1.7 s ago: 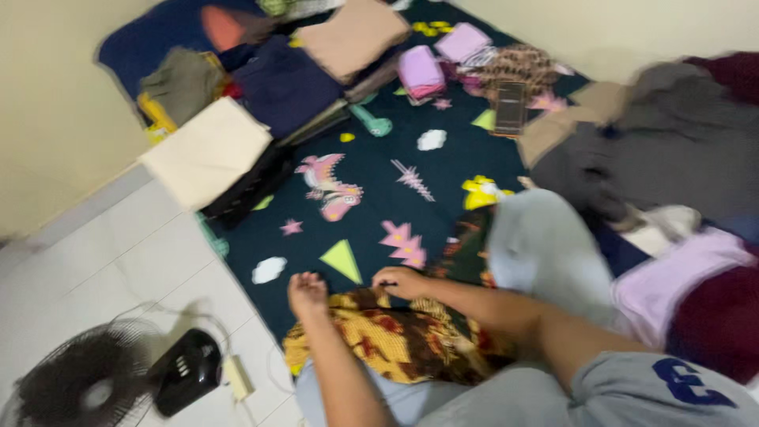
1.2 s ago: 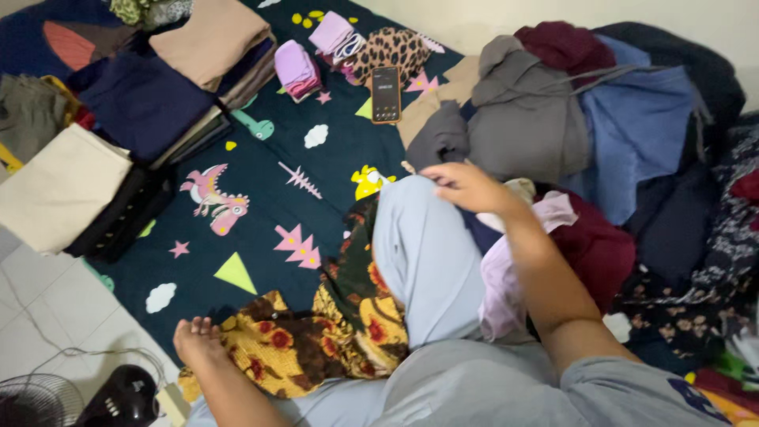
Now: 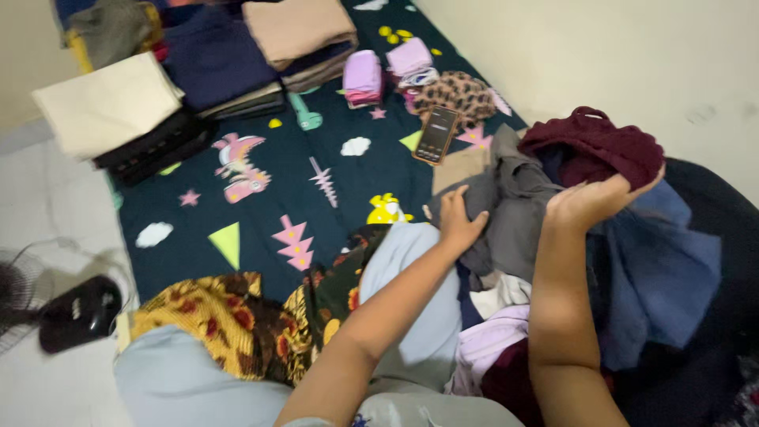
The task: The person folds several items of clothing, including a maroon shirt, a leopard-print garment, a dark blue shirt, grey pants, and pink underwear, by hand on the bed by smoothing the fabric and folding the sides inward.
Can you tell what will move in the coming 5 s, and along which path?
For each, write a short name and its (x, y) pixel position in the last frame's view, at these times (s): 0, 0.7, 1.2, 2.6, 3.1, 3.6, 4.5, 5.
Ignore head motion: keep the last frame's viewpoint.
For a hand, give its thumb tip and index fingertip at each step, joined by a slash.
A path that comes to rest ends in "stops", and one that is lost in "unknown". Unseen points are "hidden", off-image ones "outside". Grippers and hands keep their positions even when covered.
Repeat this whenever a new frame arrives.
maroon shirt: (593, 148) (347, 176) (324, 203) (288, 234) (294, 101) (265, 193) (264, 187) (279, 197)
grey garment with straps: (508, 208) (425, 249) stops
left hand: (486, 217)/(464, 187) (298, 250)/(296, 256) (288, 277)/(251, 257) (162, 278)/(163, 252) (121, 97)/(113, 71) (210, 272)/(186, 255) (219, 252)/(223, 236) (201, 251)/(193, 239)
right hand: (637, 160)/(649, 146) (296, 235)/(272, 215) (282, 273)/(280, 266) (321, 187)/(327, 178) (361, 86)/(367, 83) (290, 292)/(266, 282) (260, 247)/(249, 246) (313, 159)/(310, 145)

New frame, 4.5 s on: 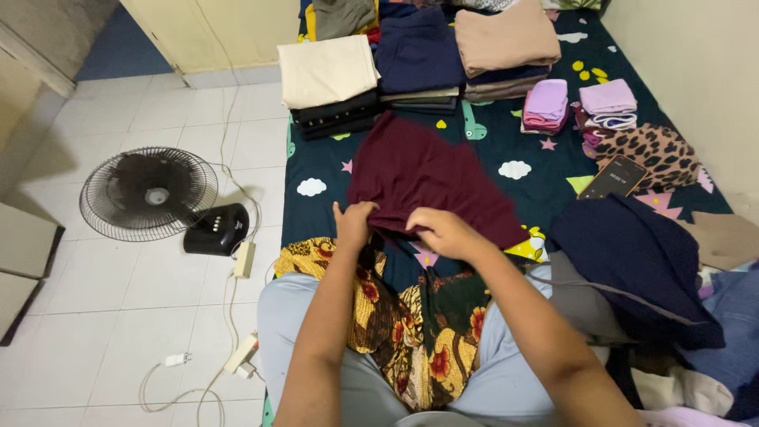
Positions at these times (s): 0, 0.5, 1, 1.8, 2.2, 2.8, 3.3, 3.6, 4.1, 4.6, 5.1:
maroon shirt: (427, 178) (437, 194) (526, 243) (522, 256) (490, 264) (498, 268) (464, 237) (458, 250) (479, 223) (484, 186) (427, 189)
left hand: (366, 220)/(376, 208) (362, 214)/(361, 201) (436, 257)/(409, 263) (515, 202)/(516, 185) (512, 201)/(510, 187) (501, 240)/(496, 213) (451, 228)/(466, 210) (434, 235)/(443, 220) (420, 245)/(417, 235) (377, 195)/(378, 192) (353, 149)/(349, 125)
right hand: (422, 234)/(413, 229) (499, 172)/(503, 157) (563, 175)/(568, 161) (521, 169)/(513, 160) (509, 220)/(507, 175) (538, 219)/(536, 187) (507, 200)/(511, 179) (496, 203)/(490, 184) (544, 189)/(546, 171) (569, 170)/(587, 151) (514, 176)/(526, 166)

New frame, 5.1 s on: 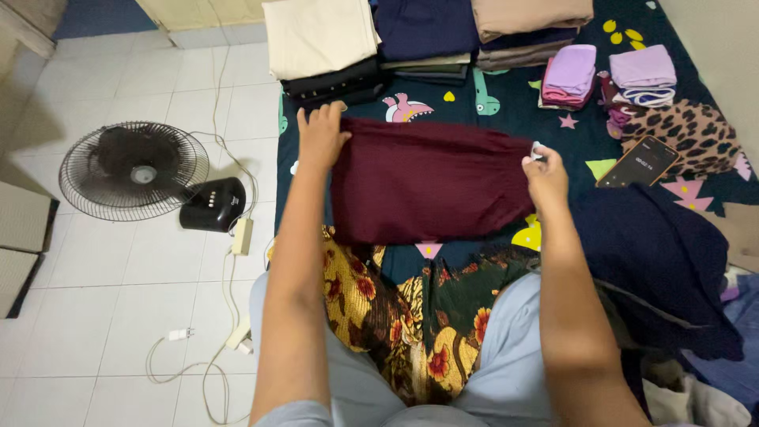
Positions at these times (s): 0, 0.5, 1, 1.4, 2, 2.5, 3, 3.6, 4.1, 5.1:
maroon shirt: (429, 178) (421, 181) (428, 188) (433, 182) (437, 200) (431, 201) (434, 199) (450, 247) (506, 198) (435, 183)
left hand: (347, 136)/(342, 109) (400, 216)/(397, 185) (378, 216)/(347, 202) (363, 201)/(354, 201) (371, 241)/(340, 225) (359, 198)/(340, 168) (390, 185)/(392, 153) (396, 232)/(400, 212) (343, 209)/(349, 196) (403, 194)/(390, 166)
right hand: (525, 161)/(539, 149) (480, 193)/(502, 166) (495, 194)/(517, 184) (509, 191)/(517, 186) (511, 212)/(530, 188) (464, 190)/(472, 166) (483, 172)/(488, 167) (488, 226)/(487, 201) (617, 146)/(658, 120) (460, 184)/(463, 156)

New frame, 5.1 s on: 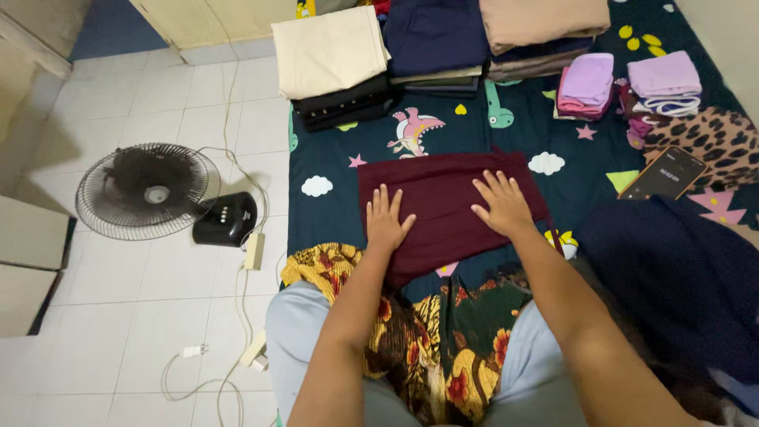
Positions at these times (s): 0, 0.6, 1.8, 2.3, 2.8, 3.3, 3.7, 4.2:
maroon shirt: (448, 208) (450, 214) (447, 213) (452, 211) (498, 210) (453, 219) (449, 217) (449, 223)
left hand: (416, 218)/(402, 190) (429, 286)/(428, 268) (389, 224)/(377, 202) (440, 241)/(433, 215) (503, 249)/(499, 219) (485, 291)/(487, 274) (438, 241)/(437, 214) (434, 246)/(436, 218)
right hand: (473, 209)/(476, 180) (470, 272)/(460, 254) (489, 220)/(494, 211) (507, 199)/(520, 204) (549, 175)/(557, 168) (437, 239)/(428, 221) (439, 229)/(438, 202) (472, 211)/(492, 194)

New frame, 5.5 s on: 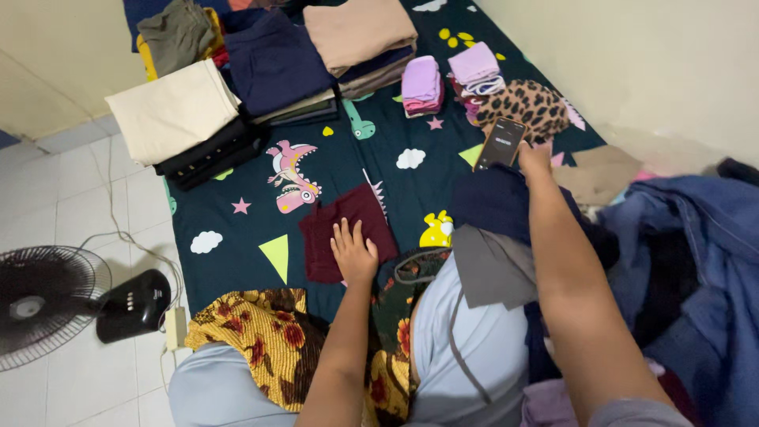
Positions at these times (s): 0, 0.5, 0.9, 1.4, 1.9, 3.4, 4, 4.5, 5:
maroon shirt: (344, 231) (344, 231) (344, 231) (344, 231) (344, 231) (470, 108) (558, 112) (531, 125) (531, 125)
leopard-print garment: (525, 109) (525, 109) (523, 104) (491, 101) (308, 235) (286, 268) (284, 267) (271, 257) (316, 322)
smartphone in orange case: (500, 145) (445, 137) (448, 150) stops
left hand: (368, 240)/(356, 221) (367, 240)/(358, 220) (368, 241)/(358, 221) (370, 245)/(360, 225) (340, 243)/(319, 237) (278, 259)/(286, 279) (281, 253)/(282, 283) (242, 252)/(254, 257) (265, 288)/(284, 265)
right hand: (516, 148)/(537, 139) (443, 167)/(460, 115) (504, 125)/(525, 106) (520, 79)/(510, 73) (356, 219)/(353, 221) (494, 105)/(497, 89) (570, 117)/(554, 115) (544, 131)/(587, 103) (287, 289)/(270, 275)

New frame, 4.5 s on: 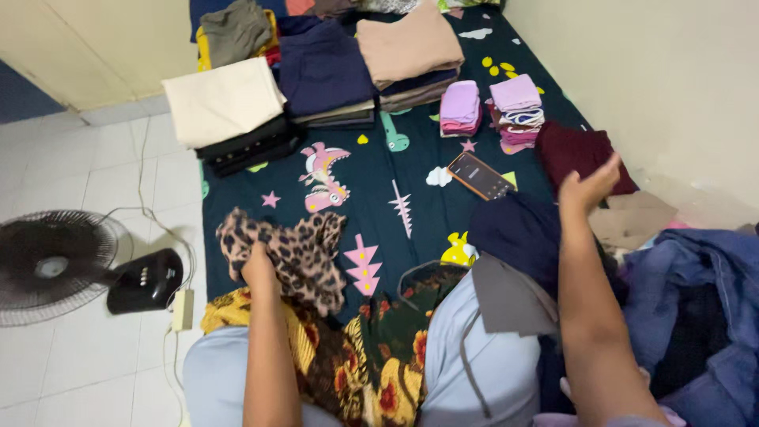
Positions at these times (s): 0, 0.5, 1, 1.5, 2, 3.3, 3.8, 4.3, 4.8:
leopard-print garment: (288, 253) (315, 334) (308, 294) (294, 271) (299, 295) (377, 262) (312, 153) (333, 206) (319, 216)
left hand: (262, 243)/(272, 249) (282, 282)/(302, 263) (271, 266)/(286, 256) (205, 267)/(209, 251) (339, 305)/(331, 266) (271, 280)/(277, 268) (64, 152)/(59, 140) (233, 283)/(237, 269) (209, 311)/(203, 287)
right hand: (575, 175)/(623, 155) (306, 287)/(290, 271) (376, 223)/(352, 219) (393, 208)/(388, 203) (324, 316)/(300, 272) (507, 96)/(501, 95) (500, 82)/(489, 82) (441, 230)/(434, 221) (458, 220)/(451, 213)

